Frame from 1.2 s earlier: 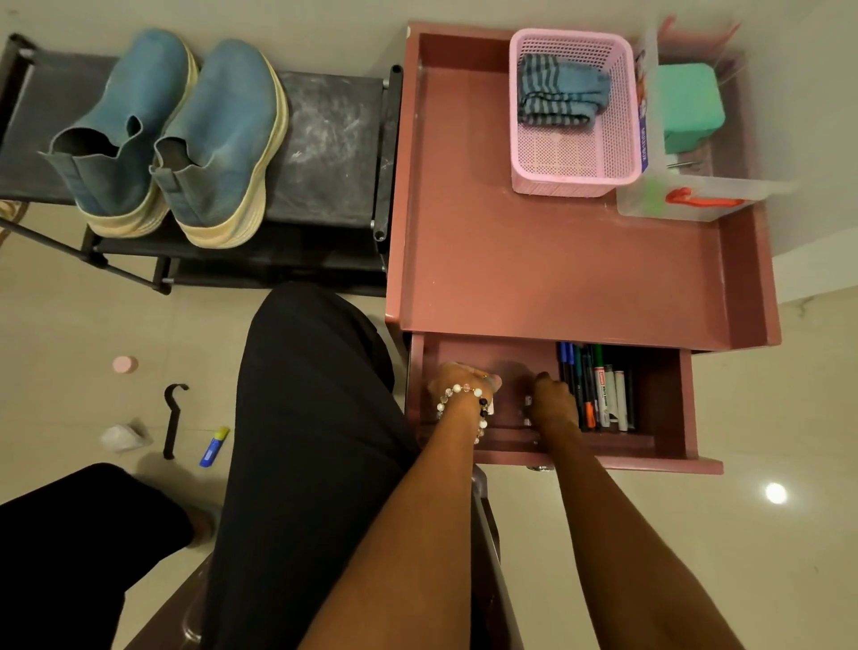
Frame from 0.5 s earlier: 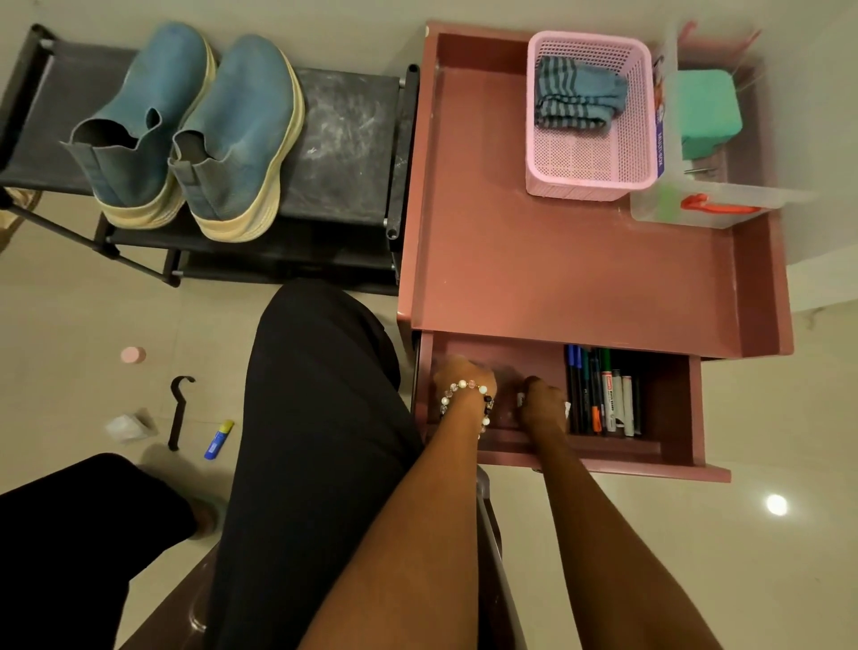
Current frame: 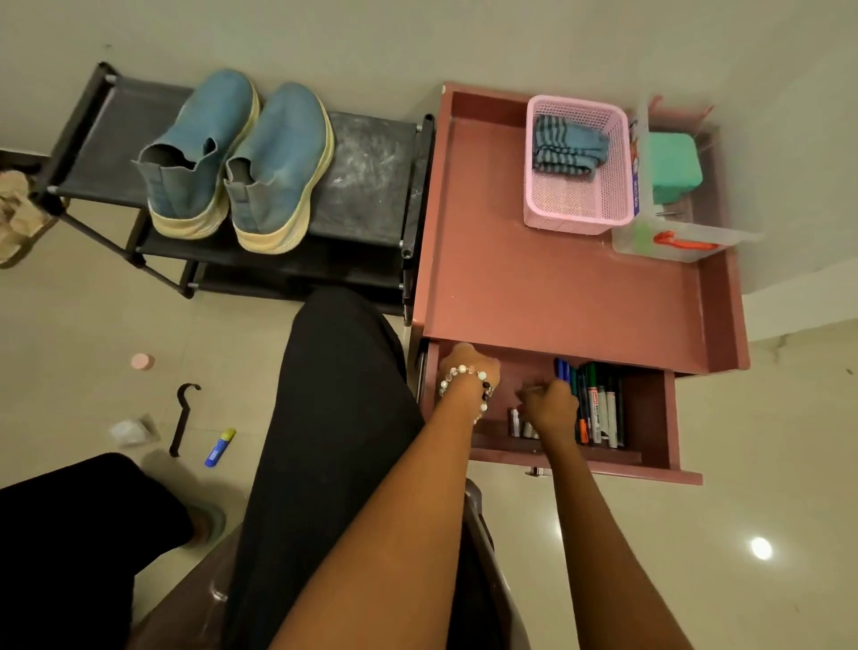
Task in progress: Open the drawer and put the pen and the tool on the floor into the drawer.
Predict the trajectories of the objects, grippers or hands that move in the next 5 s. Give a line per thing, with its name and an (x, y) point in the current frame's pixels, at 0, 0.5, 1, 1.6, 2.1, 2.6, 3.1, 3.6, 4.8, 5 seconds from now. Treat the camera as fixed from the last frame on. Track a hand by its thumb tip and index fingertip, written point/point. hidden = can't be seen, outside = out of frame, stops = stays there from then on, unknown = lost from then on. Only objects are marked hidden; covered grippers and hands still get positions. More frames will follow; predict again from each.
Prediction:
blue glue stick with yellow cap: (220, 448) (220, 448) (220, 448) (209, 438) (145, 446) (100, 476) (90, 449) (106, 451) (494, 349) (497, 383)
black hook tool: (184, 417) (184, 417) (184, 417) (184, 417) (176, 418) (75, 463) (71, 433) (81, 438) (506, 328) (510, 377)
small white plastic packet: (130, 432) (130, 432) (130, 432) (130, 432) (130, 432) (121, 433) (98, 422) (115, 426) (544, 361) (526, 417)
small round pink container: (141, 360) (141, 360) (141, 360) (141, 360) (141, 360) (141, 360) (141, 360) hidden (596, 383) (578, 403)
left hand: (491, 366)/(491, 372) (135, 292)/(150, 285) (123, 440)/(136, 439) (196, 447)/(191, 433) (144, 432)/(140, 448) (102, 460)/(105, 463) (94, 419)/(94, 436) (108, 423)/(103, 439) (548, 361)/(531, 377) (532, 414)/(513, 414)
right hand: (520, 390)/(522, 389) (216, 269)/(209, 272) (205, 427)/(207, 416) (198, 435)/(194, 430) (176, 405)/(171, 406) (125, 434)/(117, 428) (91, 417)/(94, 410) (176, 386)/(170, 389) (588, 393)/(595, 385) (568, 413)/(578, 398)

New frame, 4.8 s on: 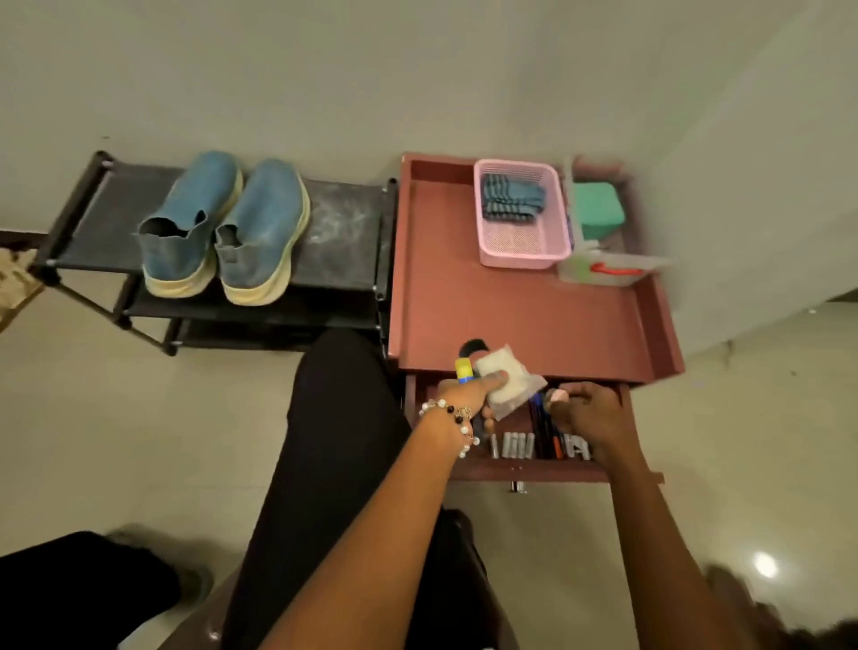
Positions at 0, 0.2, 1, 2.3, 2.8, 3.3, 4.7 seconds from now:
reddish-brown drawer: (530, 466) (530, 466) (530, 466) (530, 466) (530, 466) (530, 466) (520, 387)
blue glue stick with yellow cap: (464, 374) (474, 406) (458, 394) hidden hidden (466, 414) hidden
black hook tool: (472, 354) (482, 399) (467, 387) (474, 419) (463, 401) (451, 383) hidden
small white plastic packet: (507, 379) (499, 434) (480, 418) (481, 386) (481, 386) (481, 386) hidden
small round pink container: (556, 398) (547, 419) (513, 405) (513, 405) (513, 405) (513, 405) hidden
left hand: (510, 379)/(496, 394) (503, 430)/(487, 433) (476, 416)/(464, 419) unknown
right hand: (550, 406)/(556, 400) (538, 429)/(546, 416) (484, 418)/(487, 408) (463, 400)/(471, 393) unknown

